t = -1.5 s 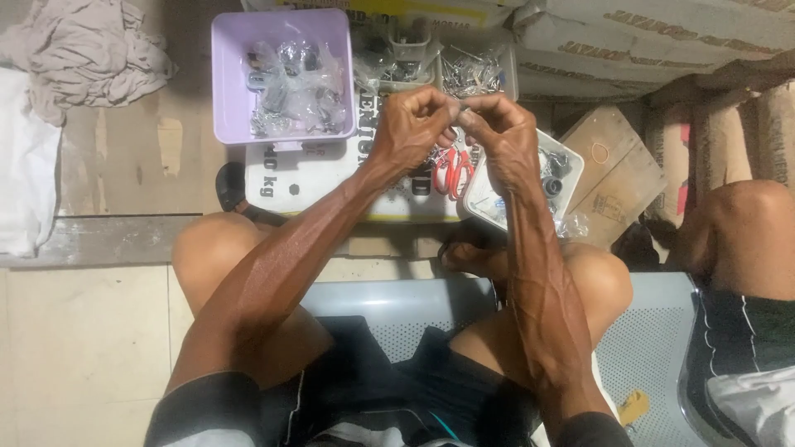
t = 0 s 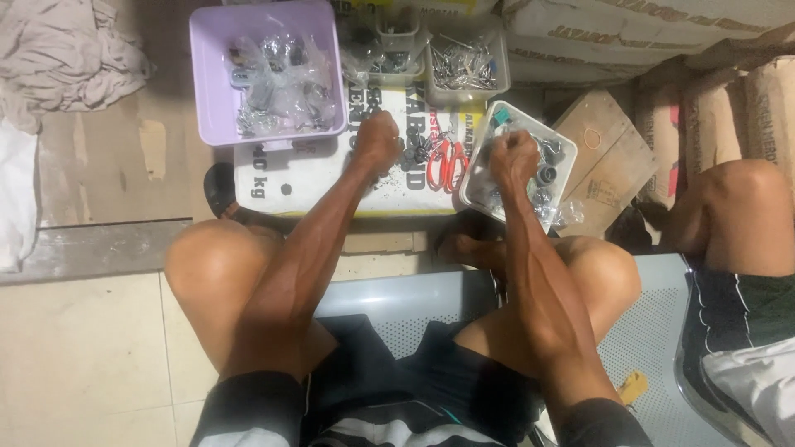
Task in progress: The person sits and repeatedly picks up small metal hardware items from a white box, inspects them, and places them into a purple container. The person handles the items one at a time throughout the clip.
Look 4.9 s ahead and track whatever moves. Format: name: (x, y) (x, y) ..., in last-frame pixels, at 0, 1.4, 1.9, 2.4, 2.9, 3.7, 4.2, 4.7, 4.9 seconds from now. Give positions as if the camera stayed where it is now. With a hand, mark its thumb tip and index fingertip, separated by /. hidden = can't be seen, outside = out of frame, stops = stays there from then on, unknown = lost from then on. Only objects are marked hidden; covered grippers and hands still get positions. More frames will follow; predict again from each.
silver roofing screw: hidden hidden hidden hidden hidden (446, 107) (421, 78) (431, 76) (424, 84)
left hand: (394, 141)/(396, 137) (446, 94)/(437, 91) (381, 132)/(378, 133) (363, 141)/(362, 138) (356, 141)/(358, 139) (362, 123)/(366, 129) (397, 65)/(394, 60) (417, 80)/(421, 83) (410, 72)/(419, 87)
right hand: (496, 146)/(498, 146) (450, 99)/(450, 68) (421, 149)/(416, 145) (503, 166)/(506, 160) (501, 157)/(508, 158) (455, 115)/(455, 107) (436, 86)/(432, 73) (421, 89)/(431, 59) (423, 83)/(429, 89)

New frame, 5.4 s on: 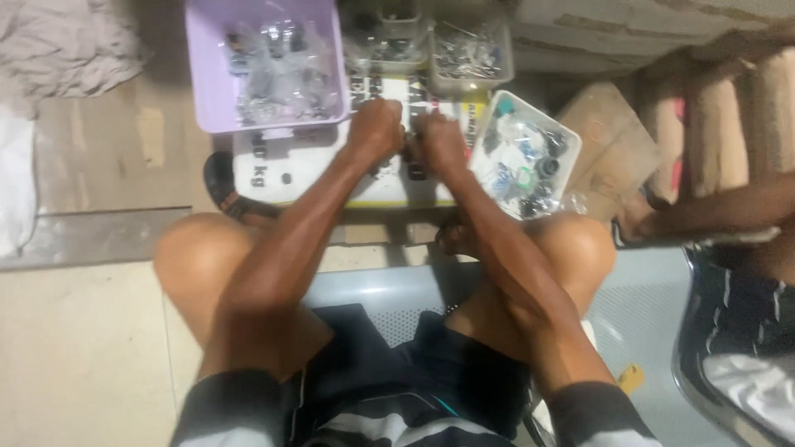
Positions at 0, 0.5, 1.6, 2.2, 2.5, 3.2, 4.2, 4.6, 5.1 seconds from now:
silver roofing screw: hidden hidden (517, 78) (477, 62) (451, 70) (453, 71) hidden hidden hidden
left hand: (395, 125)/(391, 123) (393, 134)/(392, 140) (435, 67)/(434, 60) (446, 80)/(444, 72) (440, 79)/(443, 73) (453, 75)/(448, 69) (388, 135)/(390, 138) (389, 130)/(392, 134) (422, 112)/(428, 108)
right hand: (414, 140)/(417, 132) (505, 154)/(519, 148) (507, 84)/(511, 63) (476, 72)/(481, 48) (464, 81)/(462, 51) (459, 75)/(455, 64) (511, 155)/(508, 155) (508, 150)/(515, 154) (482, 100)/(478, 99)

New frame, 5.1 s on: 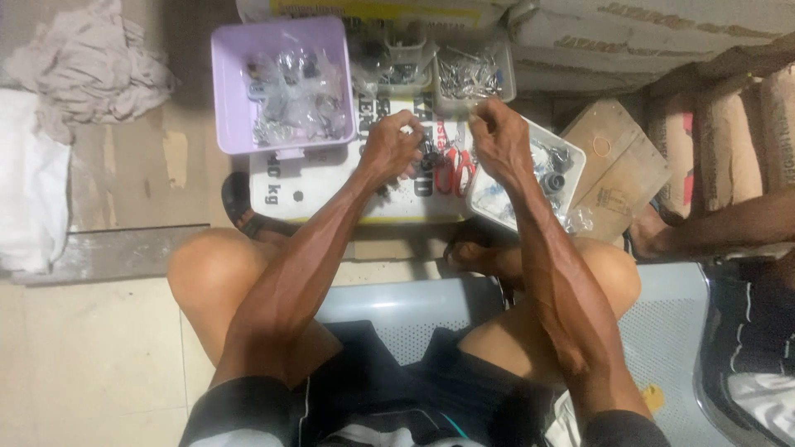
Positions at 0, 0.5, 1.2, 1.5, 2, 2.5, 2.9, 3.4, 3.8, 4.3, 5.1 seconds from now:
silver roofing screw: (473, 109) (418, 96) (414, 87) (424, 82) hidden hidden hidden hidden hidden hidden hidden
silver roofing screw: hidden hidden hidden hidden hidden hidden hidden hidden (499, 121) (434, 105) (432, 97)
left hand: (418, 136)/(423, 132) (402, 92)/(399, 80) (404, 82)/(407, 76) (406, 75)/(416, 74) (399, 135)/(390, 149) (375, 170)/(376, 164) (375, 163)/(377, 171) (382, 146)/(385, 152) (422, 90)/(420, 90) (413, 88)/(410, 83) (423, 98)/(426, 93)
right hand: (476, 123)/(472, 122) (437, 102)/(429, 107) (421, 98)/(420, 87) (426, 100)/(431, 63) (424, 136)/(413, 139) (475, 165)/(483, 168) (472, 193)/(469, 192) (472, 190)/(471, 187) (497, 128)/(502, 121) (435, 113)/(438, 100) (429, 105)/(430, 95)

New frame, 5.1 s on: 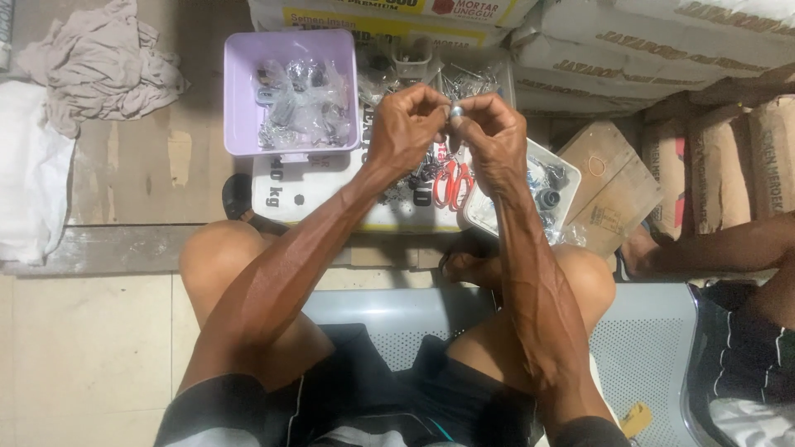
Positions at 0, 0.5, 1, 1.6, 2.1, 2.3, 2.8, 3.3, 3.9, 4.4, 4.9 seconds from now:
silver roofing screw: (455, 112) (445, 111) (407, 137) hidden hidden hidden hidden hidden hidden hidden hidden
silver roofing screw: hidden hidden hidden hidden hidden (436, 138) (419, 151) (420, 159) hidden hidden hidden
silver roofing screw: hidden hidden hidden hidden hidden hidden hidden hidden hidden (407, 155) (430, 142)
left hand: (446, 111)/(449, 107) (441, 109)/(442, 111) (401, 133)/(402, 127) (391, 156)/(390, 160) (396, 164)/(401, 156) (420, 146)/(425, 144) (411, 152)/(409, 168) (414, 155)/(416, 160) (390, 160)/(389, 160) (402, 159)/(405, 163) (418, 147)/(426, 148)
right hand: (452, 119)/(453, 110) (441, 118)/(449, 107) (410, 138)/(404, 132) (423, 169)/(421, 166) (420, 167)/(418, 162) (440, 131)/(439, 125) (424, 150)/(420, 145) (406, 166)/(406, 163) (467, 189)/(477, 191) (410, 154)/(405, 148) (429, 147)/(432, 134)

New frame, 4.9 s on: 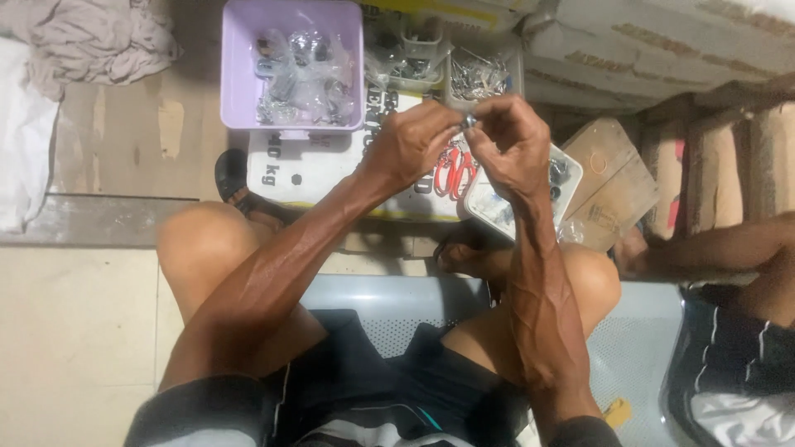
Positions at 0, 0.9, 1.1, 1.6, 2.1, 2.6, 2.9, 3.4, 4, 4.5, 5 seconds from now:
silver roofing screw: (468, 122) (461, 127) (484, 124) hidden hidden hidden hidden hidden hidden hidden hidden
left hand: (454, 127)/(464, 129) (451, 119)/(445, 127) (416, 99)/(421, 107) (461, 79)/(451, 104) (428, 146)/(420, 155) (445, 127)/(458, 124) (441, 124)/(463, 100) (455, 114)/(454, 120) (428, 112)/(430, 123) (421, 140)/(407, 116) (441, 145)/(445, 139)
right hand: (468, 128)/(472, 113) (451, 121)/(461, 124) (482, 118)/(489, 130) (456, 160)/(454, 155) (444, 173)/(448, 164) (465, 129)/(464, 125) (469, 127)/(469, 125) (460, 121)/(468, 120) (498, 186)/(494, 187) (448, 164)/(449, 162) (455, 155)/(457, 154)

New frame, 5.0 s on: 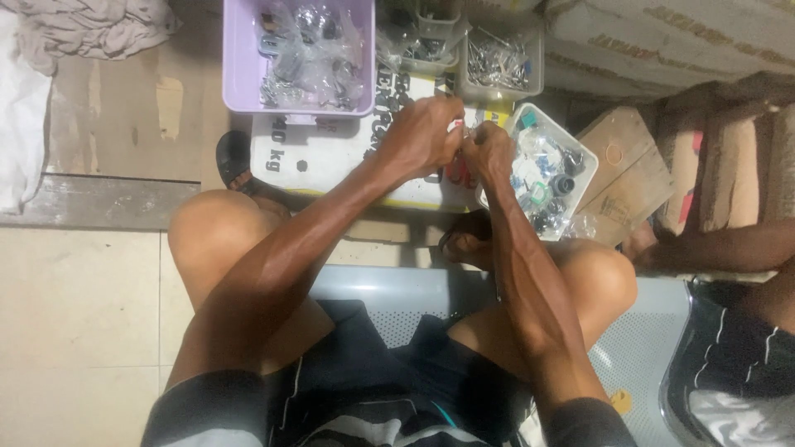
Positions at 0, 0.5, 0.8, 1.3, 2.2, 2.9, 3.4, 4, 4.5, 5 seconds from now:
silver roofing screw: hidden (457, 112) (469, 115) (480, 103) hidden hidden hidden hidden hidden hidden
silver roofing screw: hidden hidden hidden hidden hidden (485, 113) (482, 112) (510, 109) (493, 109) (512, 124)
left hand: (458, 130)/(462, 125) (440, 122)/(440, 129) (456, 118)/(457, 129) (470, 90)/(472, 102) (428, 128)/(464, 52) (460, 131)/(463, 131) (465, 113)/(460, 134) (479, 102)/(469, 108) (486, 105)/(479, 104) (465, 95)/(472, 102)
right hand: (469, 141)/(471, 140) (460, 126)/(457, 105) (465, 132)/(466, 117) (481, 108)/(482, 105) (458, 164)/(455, 158) (492, 114)/(485, 110) (482, 126)/(486, 112) (498, 111)/(502, 93) (475, 115)/(485, 87) (509, 122)/(512, 130)

